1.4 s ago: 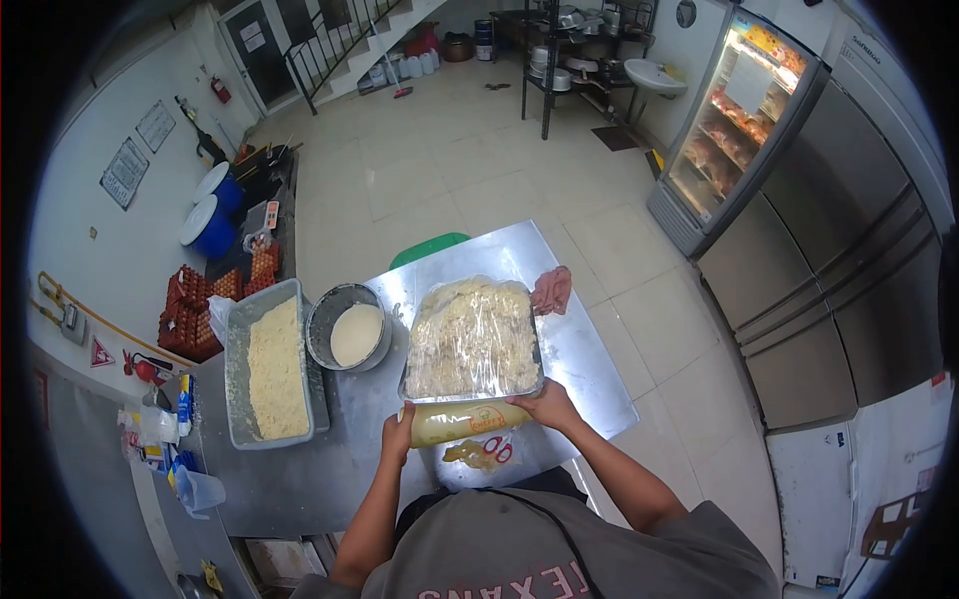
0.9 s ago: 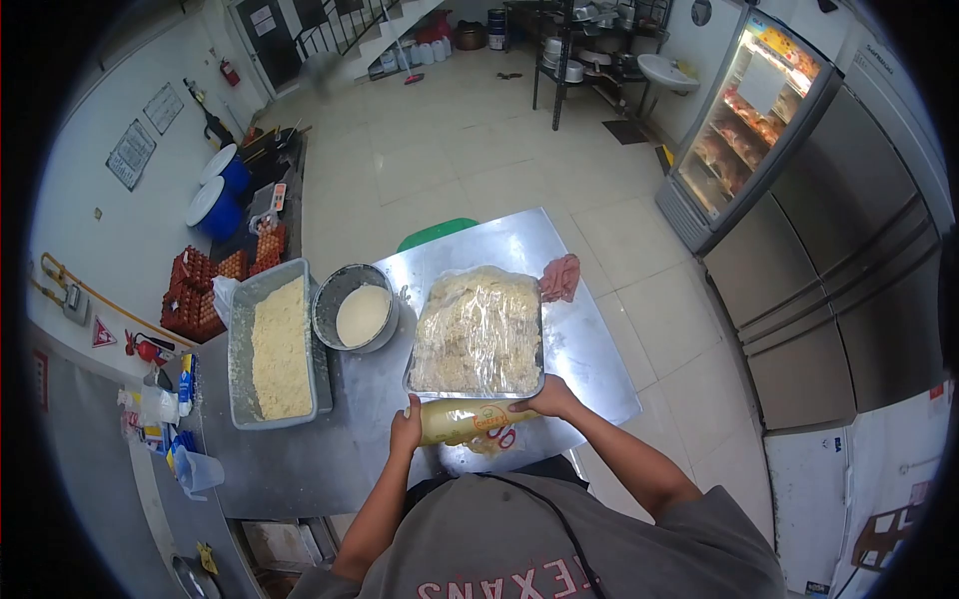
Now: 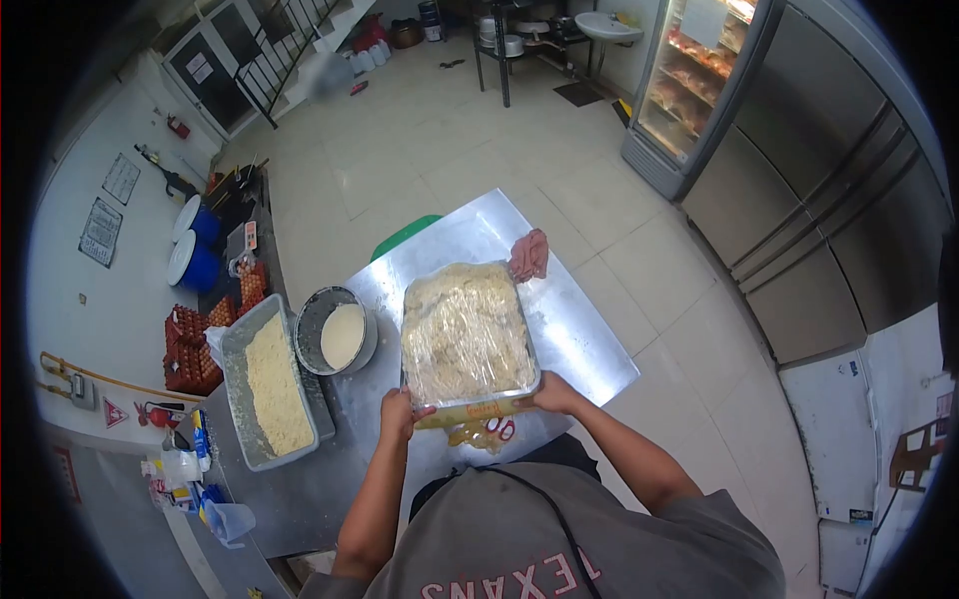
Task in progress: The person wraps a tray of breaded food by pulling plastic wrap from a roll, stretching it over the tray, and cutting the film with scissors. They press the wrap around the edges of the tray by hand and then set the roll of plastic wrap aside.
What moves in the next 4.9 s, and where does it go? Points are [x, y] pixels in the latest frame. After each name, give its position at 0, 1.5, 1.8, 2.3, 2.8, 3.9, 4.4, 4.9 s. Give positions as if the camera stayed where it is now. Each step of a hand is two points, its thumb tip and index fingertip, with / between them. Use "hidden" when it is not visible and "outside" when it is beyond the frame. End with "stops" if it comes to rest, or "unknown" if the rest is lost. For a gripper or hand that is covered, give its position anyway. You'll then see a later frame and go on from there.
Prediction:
yellow roll of plastic wrap: [472, 412] [483, 454] [487, 453] [473, 435] [469, 399] [438, 282] [442, 237] [449, 234]
red-handled scissors: [493, 430] hidden hidden hidden [547, 425] [568, 404] stops
left hand: [405, 380]/[413, 385] [413, 406]/[414, 416] [417, 434]/[428, 452] [394, 418]/[411, 431] [392, 367]/[404, 383] [369, 317]/[360, 293] [388, 253]/[386, 240] [401, 246]/[400, 239]
right hand: [518, 400]/[518, 380] [551, 466]/[541, 457] [561, 416]/[550, 409] [539, 413]/[537, 408] [539, 433]/[549, 428] [517, 295]/[512, 272] [505, 232]/[502, 227] [502, 240]/[507, 226]

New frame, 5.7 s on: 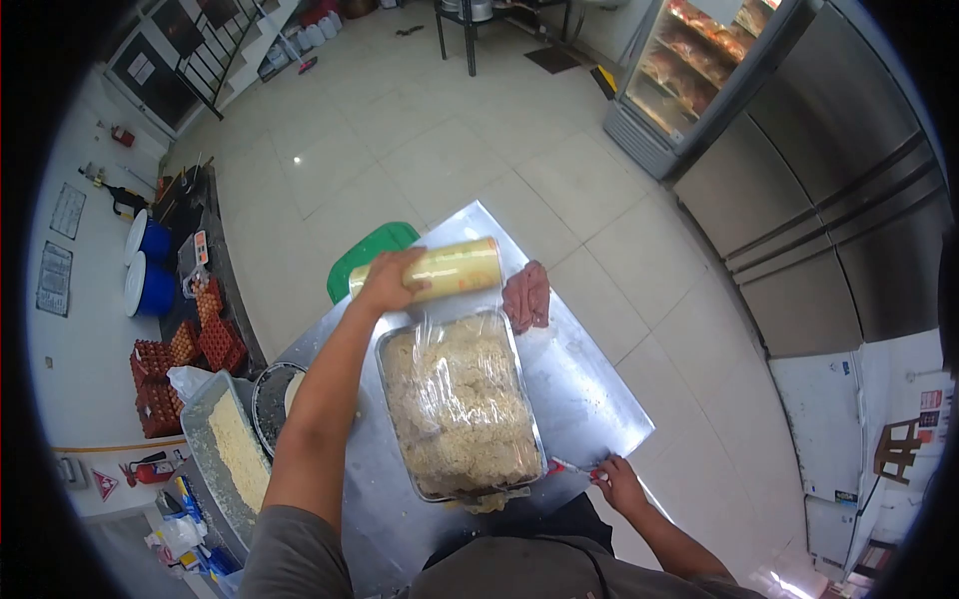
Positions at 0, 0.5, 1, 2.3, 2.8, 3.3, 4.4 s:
red-handled scissors: [580, 470] [590, 472] [597, 437] [556, 291] [494, 284] [498, 294] [402, 318]
right hand: [596, 478]/[600, 466] [608, 475]/[617, 466] [626, 443]/[622, 434] [564, 290]/[581, 297] [496, 286]/[514, 284] [503, 291]/[528, 290] [406, 321]/[427, 308]

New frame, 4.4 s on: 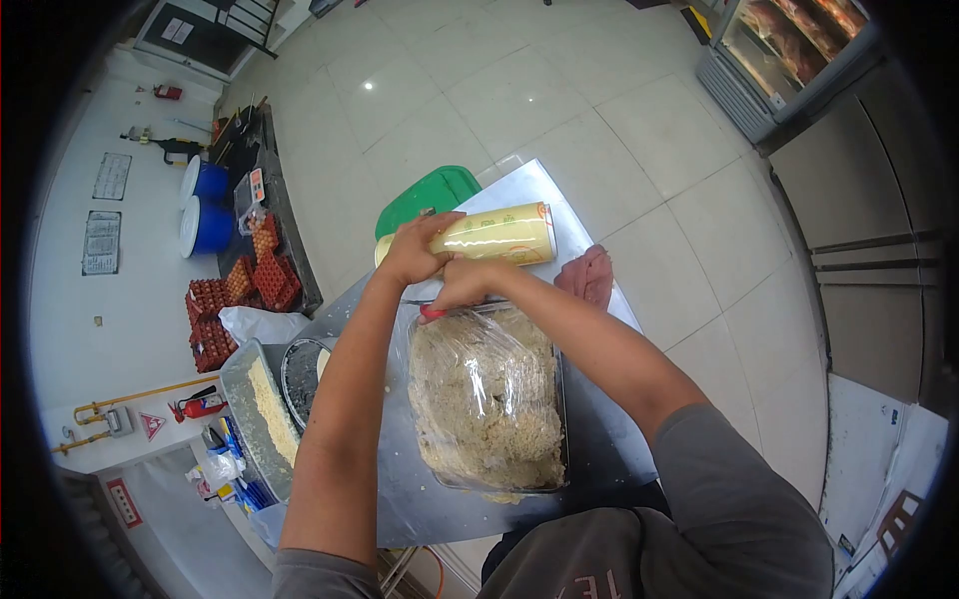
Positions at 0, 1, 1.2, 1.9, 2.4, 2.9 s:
yellow roll of plastic wrap: [468, 240] [470, 246] [471, 248] [470, 274] stops
metal tray of breaded food: [487, 398] [487, 398] [487, 398] [487, 397] [488, 395] [485, 466]
red-handled scissors: [429, 310] [485, 359] [535, 356] [609, 478] stops
left hand: [459, 254]/[462, 211] [467, 263]/[463, 217] [468, 267]/[463, 218] [398, 423]/[414, 417] [394, 422]/[429, 411] [372, 498]/[406, 484]
right hand: [429, 321]/[461, 295] [489, 368]/[485, 345] [525, 376]/[519, 362] [592, 418]/[594, 409] [560, 359]/[546, 362] [587, 449]/[559, 443]

